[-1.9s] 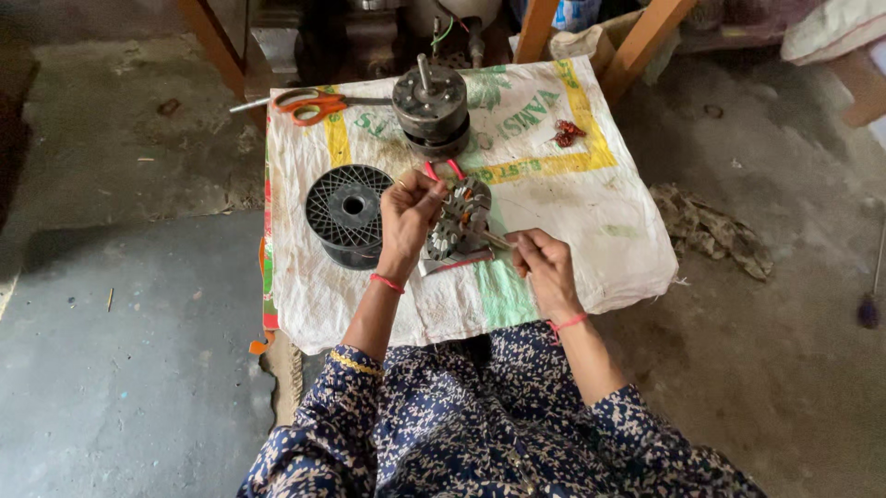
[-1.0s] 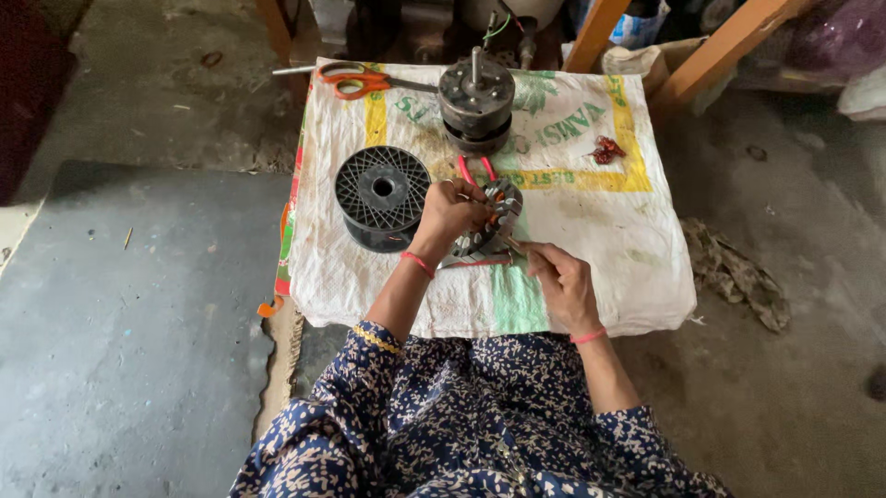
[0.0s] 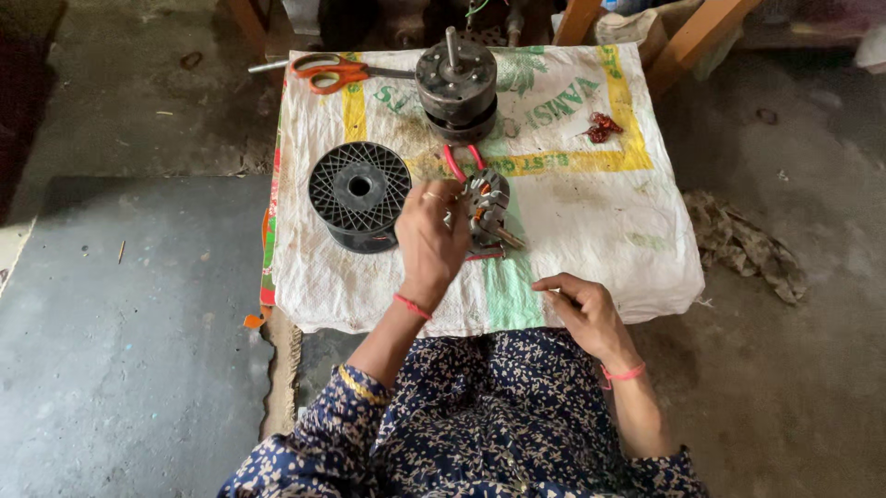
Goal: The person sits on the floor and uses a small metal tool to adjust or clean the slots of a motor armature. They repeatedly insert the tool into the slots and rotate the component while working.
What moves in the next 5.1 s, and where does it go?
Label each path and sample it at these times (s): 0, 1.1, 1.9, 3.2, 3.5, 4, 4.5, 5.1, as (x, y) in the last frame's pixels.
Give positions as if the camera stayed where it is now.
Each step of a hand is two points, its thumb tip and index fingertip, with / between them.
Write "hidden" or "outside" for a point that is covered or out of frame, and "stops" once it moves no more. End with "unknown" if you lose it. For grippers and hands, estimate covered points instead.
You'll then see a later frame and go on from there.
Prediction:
thin copper wire strand: (468, 194) (493, 240) (500, 208) (489, 209) (485, 216) (522, 284) (505, 232) (492, 219)
left hand: (462, 205)/(460, 191) (495, 238)/(496, 234) (480, 200)/(478, 203) (483, 188)/(478, 184) (453, 189)/(456, 174) (509, 285)/(514, 276) (481, 213)/(481, 229) (488, 194)/(485, 203)
right hand: (547, 294)/(535, 289) (502, 244)/(498, 235) (517, 223)/(517, 225) (527, 257)/(524, 249) (526, 275)/(523, 267) (535, 292)/(534, 285) (530, 245)/(524, 229) (503, 243)/(504, 238)

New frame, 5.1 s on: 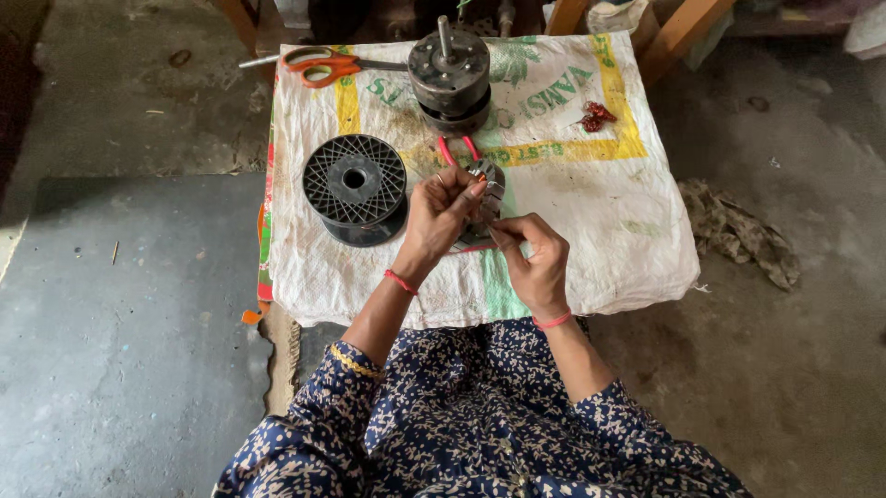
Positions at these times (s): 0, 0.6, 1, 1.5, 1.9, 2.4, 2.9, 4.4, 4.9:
thin copper wire strand: (487, 208) (506, 197) (507, 199) (488, 210) (498, 222) (513, 238) (493, 230) (483, 205) (495, 221)
left hand: (483, 182)/(480, 192) (471, 180)/(467, 189) (470, 184)/(466, 191) (465, 190)/(465, 173) (515, 267)/(532, 236) (494, 237)/(497, 246) (485, 226)/(491, 237) (470, 187)/(469, 170) (468, 175)/(470, 165)
right hand: (498, 231)/(499, 227) (534, 212)/(534, 223) (551, 211)/(548, 218) (516, 239)/(528, 251) (520, 281)/(530, 283) (536, 239)/(529, 233) (498, 238)/(493, 229) (529, 253)/(536, 271) (530, 284)/(542, 299)

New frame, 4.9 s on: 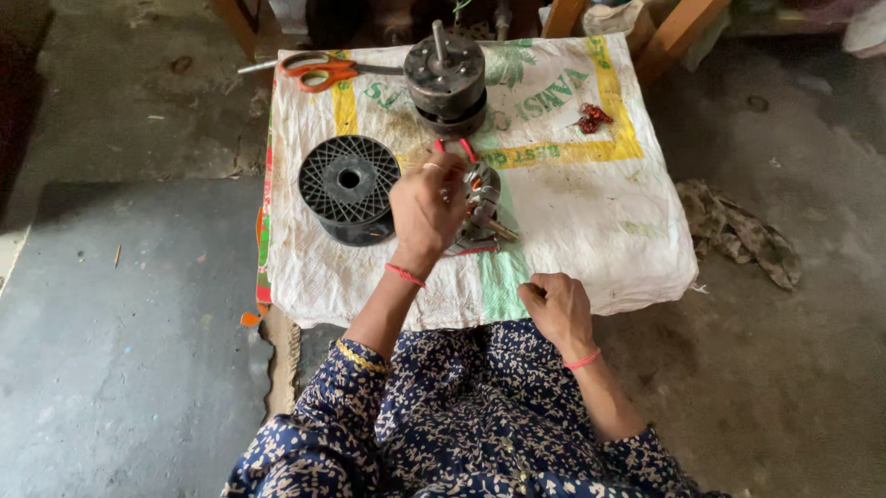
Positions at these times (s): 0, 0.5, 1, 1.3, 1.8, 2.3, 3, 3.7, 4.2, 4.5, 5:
thin copper wire strand: (487, 224) (518, 254) (488, 234) (489, 221) (475, 224) (483, 211) (484, 216) (518, 270) (496, 225) (483, 219) (480, 215)
left hand: (459, 180)/(460, 171) (502, 266)/(502, 263) (482, 240)/(484, 242) (483, 205)/(481, 208) (449, 195)/(448, 203) (462, 190)/(457, 195) (457, 184)/(451, 178) (509, 275)/(510, 267) (466, 207)/(465, 224) (464, 183)/(459, 206) (458, 187)/(453, 197)
right hand: (523, 286)/(536, 301) (529, 272)/(528, 253) (489, 253)/(490, 220) (497, 243)/(499, 224) (495, 244)/(494, 229) (501, 235)/(501, 229) (537, 255)/(544, 271) (534, 287)/(524, 271) (518, 242)/(512, 229) (508, 242)/(501, 237) (524, 225)/(511, 221)

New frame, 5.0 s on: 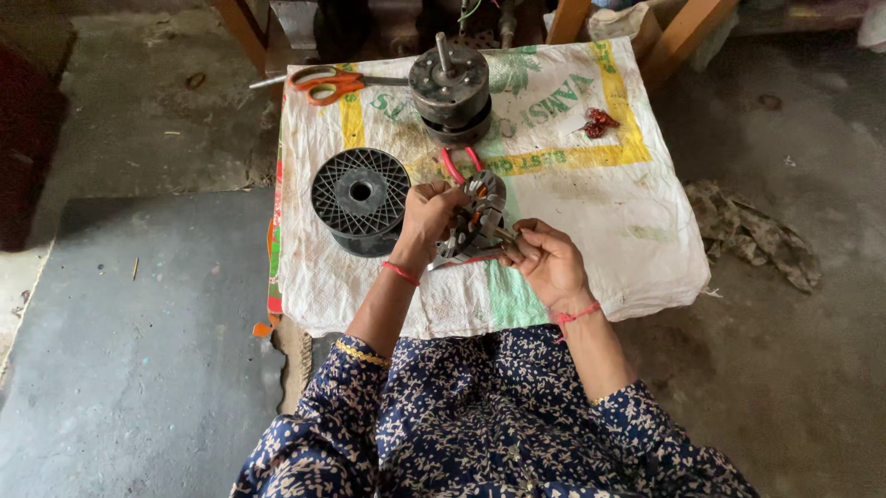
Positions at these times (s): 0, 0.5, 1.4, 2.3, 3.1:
thin copper wire strand: (485, 221) (486, 226) (502, 283) (411, 198) (331, 171)
left hand: (463, 192)/(458, 203) (464, 199)/(462, 204) (479, 305)/(493, 293) (332, 153)/(322, 160) (208, 109)/(181, 117)
right hand: (530, 230)/(517, 226) (506, 245)/(510, 253) (512, 288)/(507, 278) (488, 264)/(497, 261) (487, 261)/(498, 260)

